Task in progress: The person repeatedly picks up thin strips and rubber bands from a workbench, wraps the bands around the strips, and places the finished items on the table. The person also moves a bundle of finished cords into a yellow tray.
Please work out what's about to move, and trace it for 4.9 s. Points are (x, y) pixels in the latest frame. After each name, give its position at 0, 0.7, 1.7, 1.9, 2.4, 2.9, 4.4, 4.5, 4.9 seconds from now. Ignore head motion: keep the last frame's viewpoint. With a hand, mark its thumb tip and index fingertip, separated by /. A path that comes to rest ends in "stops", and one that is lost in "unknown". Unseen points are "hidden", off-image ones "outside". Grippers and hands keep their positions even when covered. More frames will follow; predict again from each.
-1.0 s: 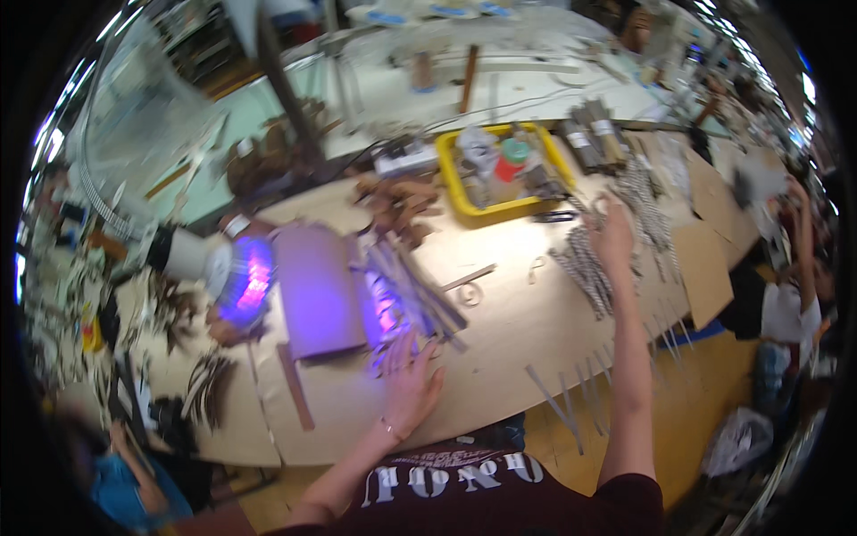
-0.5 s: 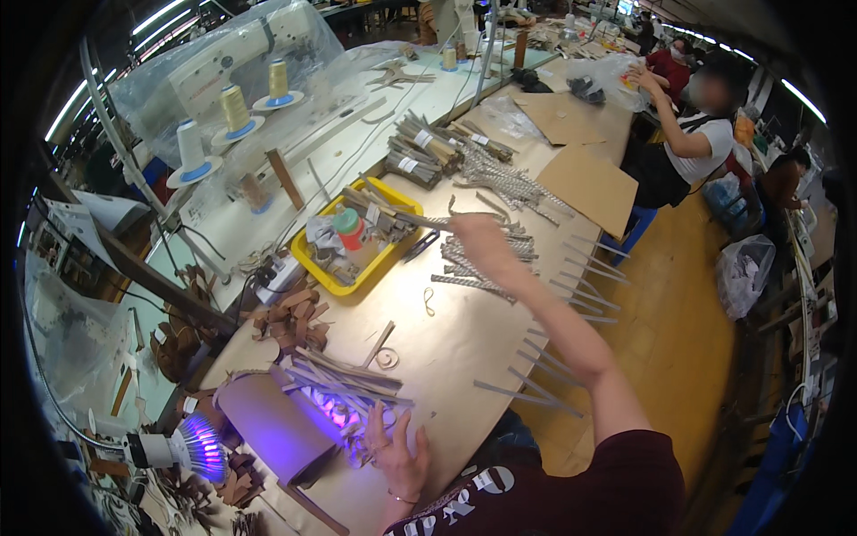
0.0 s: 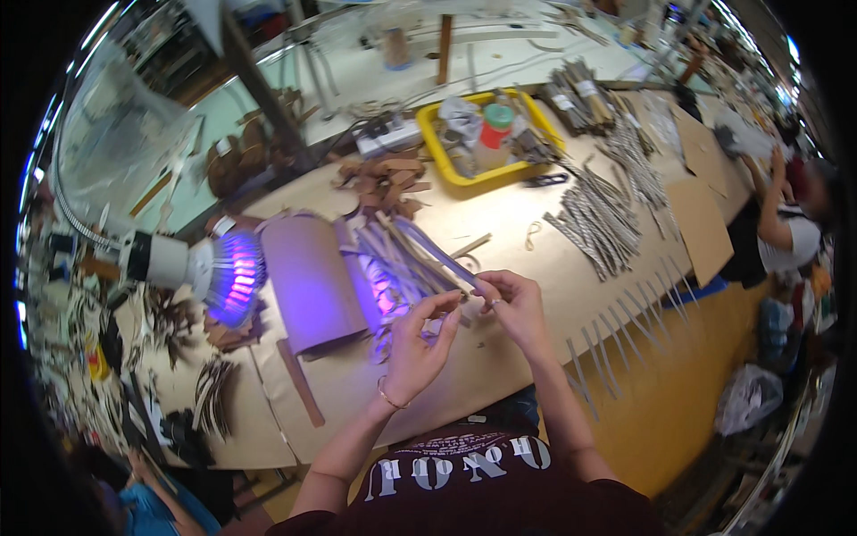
thin gray strip: (437, 252) (429, 260) (464, 312) (462, 310) (465, 310) (457, 306) (473, 315) stops
left hand: (453, 316)/(455, 297) (418, 295)/(418, 278) (471, 338)/(477, 321) (469, 342)/(474, 326) (473, 347)/(481, 327) (469, 346)/(476, 323) (470, 342)/(474, 323) (470, 344)/(474, 324) (469, 337)/(473, 319)
right hand: (480, 281)/(476, 277) (465, 282)/(469, 279) (486, 349)/(485, 339) (491, 347)/(488, 338) (494, 339)/(495, 333) (489, 344)/(492, 335) (484, 342)/(486, 331) stops

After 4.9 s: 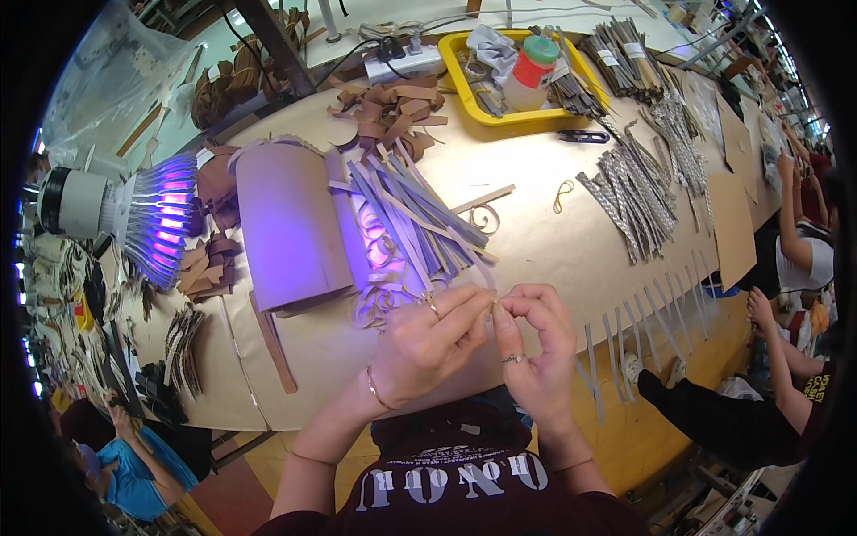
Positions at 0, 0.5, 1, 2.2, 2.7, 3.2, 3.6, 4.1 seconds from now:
thin gray strip: (486, 279) (486, 306) (649, 355) (520, 323) (579, 331) (627, 336) (658, 339) hidden
tan backing paper strip: hidden (458, 282) (325, 290) hidden hidden hidden hidden hidden
left hand: (478, 312)/(486, 292) (429, 287)/(437, 275) (317, 288)/(309, 286) (410, 255)/(444, 239) (554, 287)/(557, 255) (644, 311)/(666, 289) (642, 243)/(673, 229) (572, 202)/(582, 169)
right hand: (491, 321)/(496, 310) (499, 328)/(500, 319) (670, 353)/(656, 352) (568, 416)/(571, 394) (602, 320)/(604, 280) (661, 369)/(633, 347) (655, 354)/(639, 344) (618, 351)/(607, 345)

